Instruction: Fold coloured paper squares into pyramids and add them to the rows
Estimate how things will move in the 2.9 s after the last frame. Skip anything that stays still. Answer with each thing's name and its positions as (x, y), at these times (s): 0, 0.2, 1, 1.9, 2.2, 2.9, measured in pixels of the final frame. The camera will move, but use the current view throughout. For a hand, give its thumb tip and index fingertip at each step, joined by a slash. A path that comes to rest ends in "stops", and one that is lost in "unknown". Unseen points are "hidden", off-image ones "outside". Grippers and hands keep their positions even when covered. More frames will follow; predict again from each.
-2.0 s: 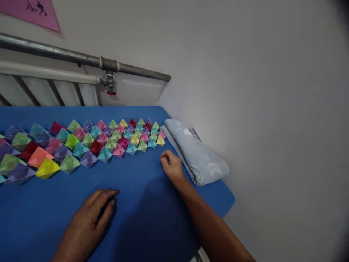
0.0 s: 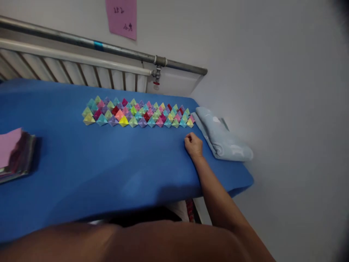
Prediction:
right hand: (188, 138)/(186, 139) (188, 138)/(186, 139) (188, 135)/(185, 129) (166, 134)/(163, 130) (157, 134)/(152, 129) (131, 135)/(125, 132)

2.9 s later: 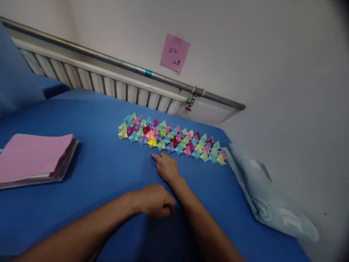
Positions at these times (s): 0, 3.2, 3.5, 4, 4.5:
left hand: (166, 209)/(169, 215) (156, 221)/(168, 224) unknown

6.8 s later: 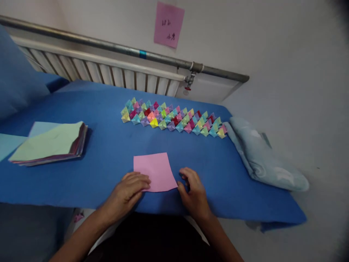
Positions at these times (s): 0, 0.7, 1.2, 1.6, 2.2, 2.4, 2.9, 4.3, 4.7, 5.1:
pink paper square: (154, 172) (151, 184) (153, 176) (160, 176) (159, 174) (157, 173) (157, 175) (145, 178) stops
left hand: (144, 188)/(151, 187) (132, 194)/(138, 182) (137, 179)/(138, 174) (137, 175)/(140, 164) (152, 198)/(152, 181) (152, 198)/(151, 183) (146, 191)/(151, 184) (146, 192)/(147, 188) (145, 185)/(142, 186) (145, 184)/(142, 186)
right hand: (182, 180)/(177, 170) (172, 194)/(164, 191) (172, 180)/(172, 165) (171, 178)/(170, 168) (168, 176)/(166, 173) (165, 169)/(161, 159) (165, 172)/(167, 175) (166, 189)/(163, 188) (163, 185)/(164, 189) (163, 184)/(166, 190)

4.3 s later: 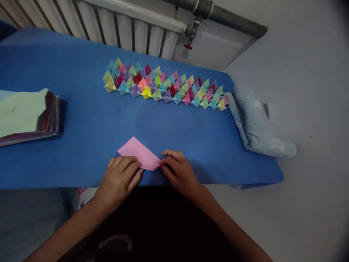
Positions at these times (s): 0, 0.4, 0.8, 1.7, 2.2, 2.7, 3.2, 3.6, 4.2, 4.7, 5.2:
pink paper square: (140, 154) (138, 152) (138, 152) (139, 153) (140, 154) (137, 162) (135, 167) (143, 170) (150, 167) (148, 162) (149, 160)
left hand: (141, 168)/(142, 164) (140, 162)/(137, 163) (139, 161)/(136, 162) (145, 177)/(144, 165) (137, 179)/(140, 166) (138, 184)/(142, 174) (135, 184)/(140, 176) (135, 184)/(140, 181) (139, 167)/(145, 166) (143, 180)/(146, 167) (143, 172)/(146, 168)
right hand: (163, 164)/(159, 163) (159, 160)/(160, 164) (159, 159)/(162, 165) (155, 170)/(150, 165) (162, 183)/(155, 171) (159, 186)/(151, 177) (155, 183)/(147, 179) (156, 180)/(149, 180) (140, 141)/(140, 146) (153, 189)/(152, 176) (158, 178)/(156, 172)

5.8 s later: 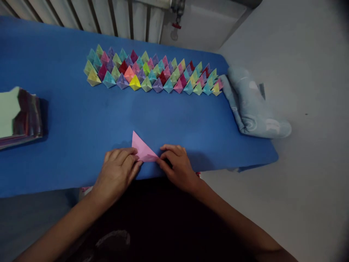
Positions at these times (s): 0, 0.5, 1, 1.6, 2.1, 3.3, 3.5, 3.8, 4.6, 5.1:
pink paper square: (143, 150) (142, 150) (142, 149) (141, 150) (140, 153) (144, 153) (145, 155) (152, 165) (143, 168) (140, 163)
left hand: (141, 161)/(138, 160) (139, 158)/(134, 158) (134, 157)/(144, 149) (118, 174)/(133, 159) (123, 170)/(131, 159) (133, 155)/(132, 159) (133, 157)/(133, 162) (137, 163)/(136, 167) (140, 146)/(141, 157) (138, 147)/(134, 154)
right hand: (158, 158)/(159, 160) (158, 158)/(161, 161) (160, 158)/(153, 155) (153, 163)/(152, 160) (146, 154)/(140, 139) (152, 146)/(151, 140) (152, 150)/(150, 140) (152, 160)/(144, 147) (148, 159)/(140, 156) (162, 150)/(155, 139)

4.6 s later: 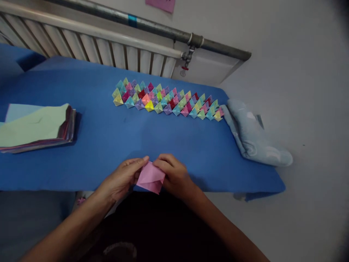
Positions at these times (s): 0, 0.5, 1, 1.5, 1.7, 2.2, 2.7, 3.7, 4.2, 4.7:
pink paper square: (151, 178) (149, 172) (152, 167) (160, 132) stops
left hand: (152, 157)/(150, 168) (150, 158)/(145, 164) (153, 153)/(149, 160) (162, 121)/(157, 126) (158, 120)/(157, 124) (156, 130)/(159, 132) (158, 135)/(159, 133) (159, 135)/(157, 135) (157, 132)/(157, 134) (154, 130)/(151, 135)
right hand: (156, 170)/(149, 166) (169, 164)/(164, 153) (156, 171)/(157, 153) (162, 135)/(162, 134) (161, 132)/(160, 131) (166, 135)/(162, 135) (171, 136)/(163, 132) (166, 132)/(165, 133) (168, 131)/(165, 132) (166, 128)/(167, 130)

